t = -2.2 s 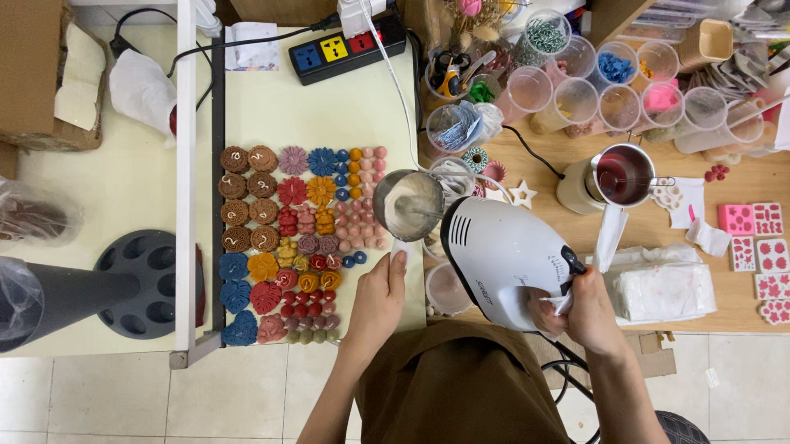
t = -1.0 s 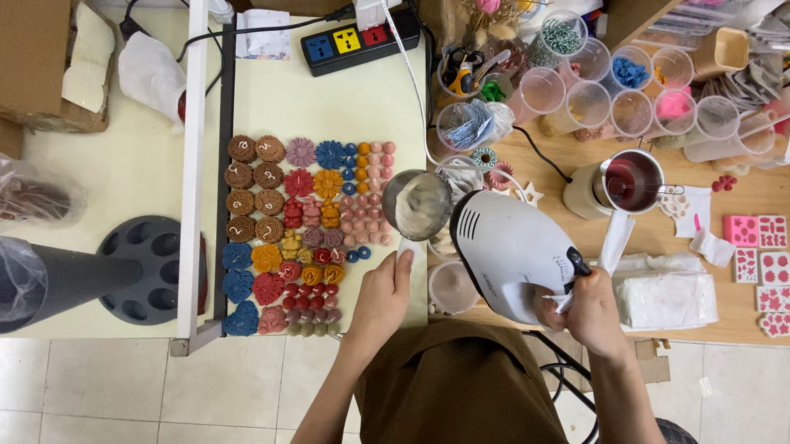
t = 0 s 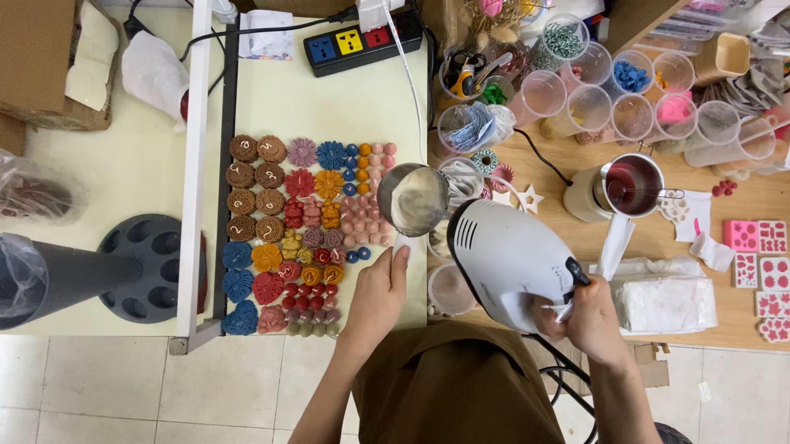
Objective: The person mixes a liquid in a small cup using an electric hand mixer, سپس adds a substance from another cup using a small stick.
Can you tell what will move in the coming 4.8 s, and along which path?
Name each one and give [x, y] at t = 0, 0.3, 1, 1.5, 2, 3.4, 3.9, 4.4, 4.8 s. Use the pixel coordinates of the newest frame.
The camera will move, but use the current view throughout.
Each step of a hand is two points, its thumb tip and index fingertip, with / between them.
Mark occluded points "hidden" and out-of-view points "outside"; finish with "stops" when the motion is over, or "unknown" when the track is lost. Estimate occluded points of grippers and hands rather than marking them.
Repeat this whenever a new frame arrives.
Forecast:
white electric hand mixer: [511, 263] [502, 259] [497, 269] [521, 279] [579, 282] [594, 331] [527, 296] [448, 322] [434, 377]
small metal cup with white-wrapped handle: [412, 200] [419, 203] [405, 202] [410, 213] [396, 236] [369, 172] [386, 228] [385, 288] [386, 312]
left hand: [405, 251]/[406, 260] [409, 252]/[409, 264] [398, 254]/[397, 269] [405, 270]/[410, 288] [398, 290]/[412, 315] [348, 236]/[360, 261] [368, 277]/[378, 305] [385, 327]/[394, 350] [381, 347]/[389, 369]
right hand: [589, 283]/[553, 315] [587, 283]/[546, 315] [577, 279]/[537, 323] [617, 293]/[559, 329] [715, 297]/[628, 342] [745, 440]/[596, 423] [627, 304]/[561, 353] [482, 278]/[496, 330] [434, 338]/[464, 371]

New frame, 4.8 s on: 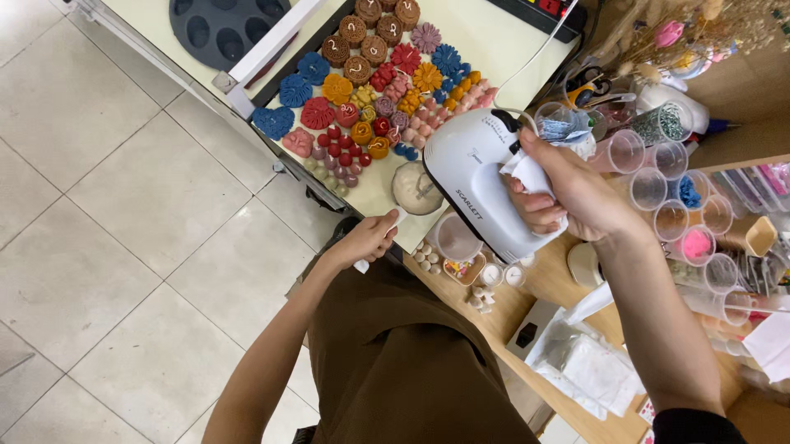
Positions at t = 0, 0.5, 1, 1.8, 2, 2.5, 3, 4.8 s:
white electric hand mixer: [491, 180] [485, 171] [500, 167] [521, 181] [525, 179] [515, 189] [442, 172] [516, 164]
left hand: [395, 211]/[386, 238] [388, 195]/[377, 196] [390, 173]/[378, 158] [500, 169]/[534, 128] [488, 173]/[525, 136] [489, 184]/[521, 139] [416, 162]/[430, 121] [494, 166]/[497, 128]
right hand: [526, 134]/[523, 187] [500, 112]/[508, 166] [514, 96]/[517, 167] [550, 65]/[514, 169] [543, 71]/[504, 181] [615, 82]/[568, 100] outside [723, 337]/[715, 327]

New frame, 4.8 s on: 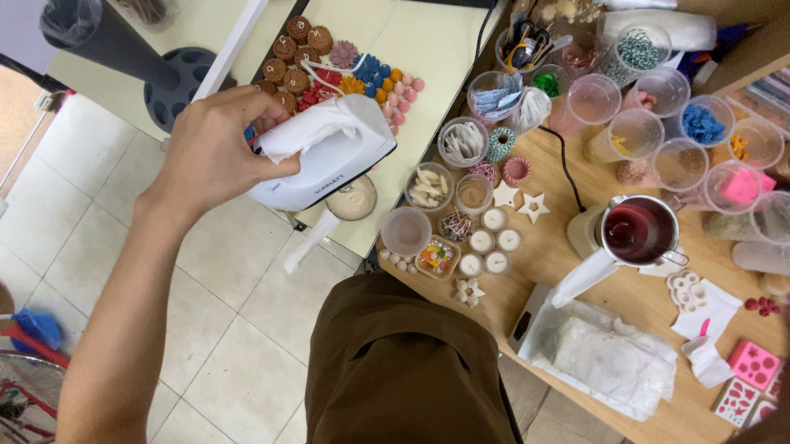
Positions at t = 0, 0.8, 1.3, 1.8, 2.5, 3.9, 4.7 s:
white electric hand mixer: [321, 150] [300, 141] stops
left hand: [290, 156]/[278, 122] [274, 140]/[260, 116] [269, 138]/[255, 118] [266, 135]/[253, 113] [269, 134]/[255, 108] [277, 133]/[267, 109] [282, 125]/[267, 107]
right hand: [761, 323]/[752, 310] [376, 221]/[380, 206] [376, 227]/[378, 214] [392, 227]/[392, 214] [389, 231]/[388, 216] [381, 228]/[376, 210] [376, 238]/[371, 223]

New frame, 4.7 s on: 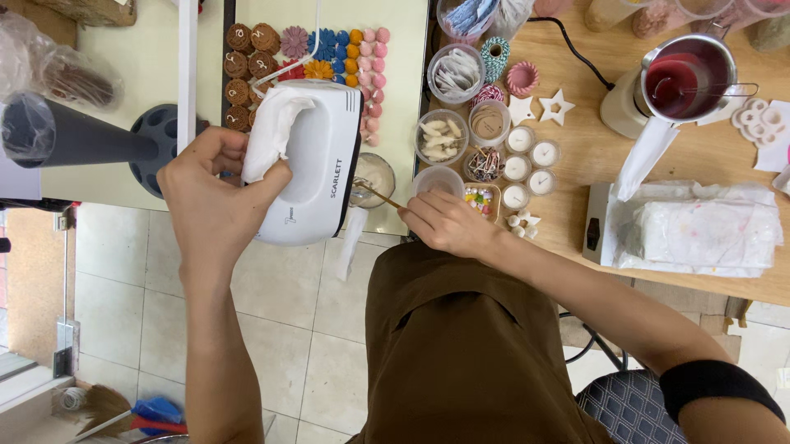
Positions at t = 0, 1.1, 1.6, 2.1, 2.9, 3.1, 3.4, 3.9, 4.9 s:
thin metal stirring stick: [388, 200] [393, 191] [390, 185] [400, 173] [389, 192] [392, 191] [390, 191] [389, 195] [395, 185]
left hand: [280, 160]/[256, 150] [279, 159]/[254, 150] [291, 168]/[263, 150] [294, 179]/[268, 159] [294, 176]/[267, 159] [293, 174]/[265, 158] [291, 172]/[263, 155] [290, 178]/[264, 157] [276, 189]/[253, 166]
right hand: [418, 220]/[406, 209] [417, 210]/[419, 204] [411, 196]/[419, 191] [426, 186]/[434, 186] [405, 208]/[413, 204] [406, 206]/[414, 203] [403, 206]/[411, 204] [407, 206]/[416, 203] [411, 197]/[423, 194]

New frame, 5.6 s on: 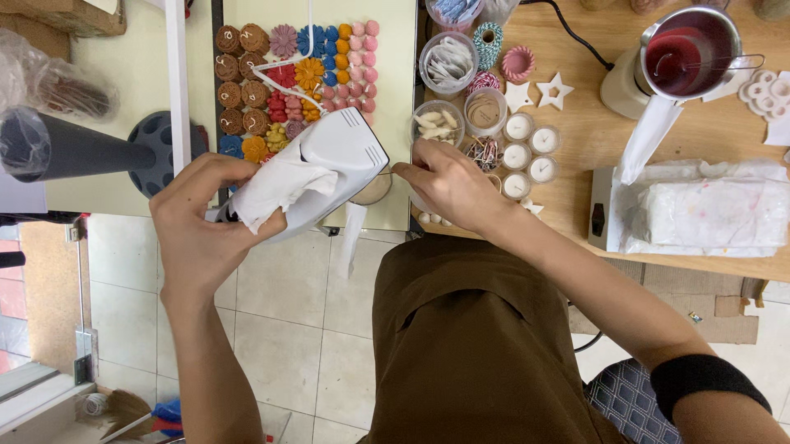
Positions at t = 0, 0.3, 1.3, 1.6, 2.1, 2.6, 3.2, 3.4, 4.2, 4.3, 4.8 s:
white electric hand mixer: [309, 173] [306, 175] [308, 170] [309, 169] [310, 170] [303, 172] [283, 171] [260, 183] [255, 202] stops
thin metal stirring stick: [386, 173] [386, 173] [387, 166] [379, 165] [377, 173] [387, 171] [392, 171] [394, 180] [384, 201] stops
left hand: [278, 208]/[254, 176] [275, 209]/[251, 176] [278, 199]/[252, 171] [278, 198]/[252, 170] [277, 197]/[252, 169] [270, 200]/[247, 168] [250, 189]/[227, 172] [232, 191]/[212, 185] [223, 217]/[218, 193] [224, 216]/[219, 193] [222, 218]/[217, 201]
right hand: [415, 183]/[398, 168] [411, 179]/[395, 166] [408, 171]/[403, 162] [392, 169]/[388, 162] [402, 178]/[390, 167] [420, 176]/[402, 161] [427, 183]/[414, 169] [421, 201]/[420, 190] [401, 231]/[403, 222] stops

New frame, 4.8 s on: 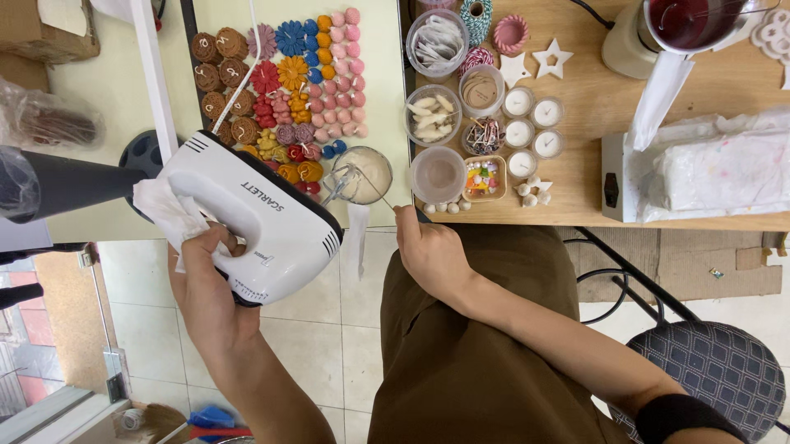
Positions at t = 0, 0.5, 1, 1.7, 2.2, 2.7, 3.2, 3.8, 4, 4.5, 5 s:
thin metal stirring stick: [379, 195] [376, 198] [372, 201] [372, 204] [362, 209] [372, 195] [375, 192] [383, 195] [396, 193] [364, 197] [355, 193]
left hand: [212, 235]/[206, 217] [212, 237]/[204, 218] [211, 239]/[205, 217] [213, 234]/[206, 216] [214, 233]/[208, 207] [215, 230]/[208, 200] [209, 226]/[204, 210] [206, 232]/[202, 210] [209, 234]/[200, 203] [229, 244]/[205, 194] [240, 240]/[218, 191]
right hand: [404, 226]/[403, 216] [397, 229]/[398, 218] [392, 228]/[397, 221] [398, 239]/[391, 219] [405, 238]/[389, 218] [413, 220]/[397, 207] [414, 224]/[396, 205] [422, 226]/[406, 207] [436, 221]/[427, 206] [409, 216]/[390, 202] [373, 202]/[381, 203]

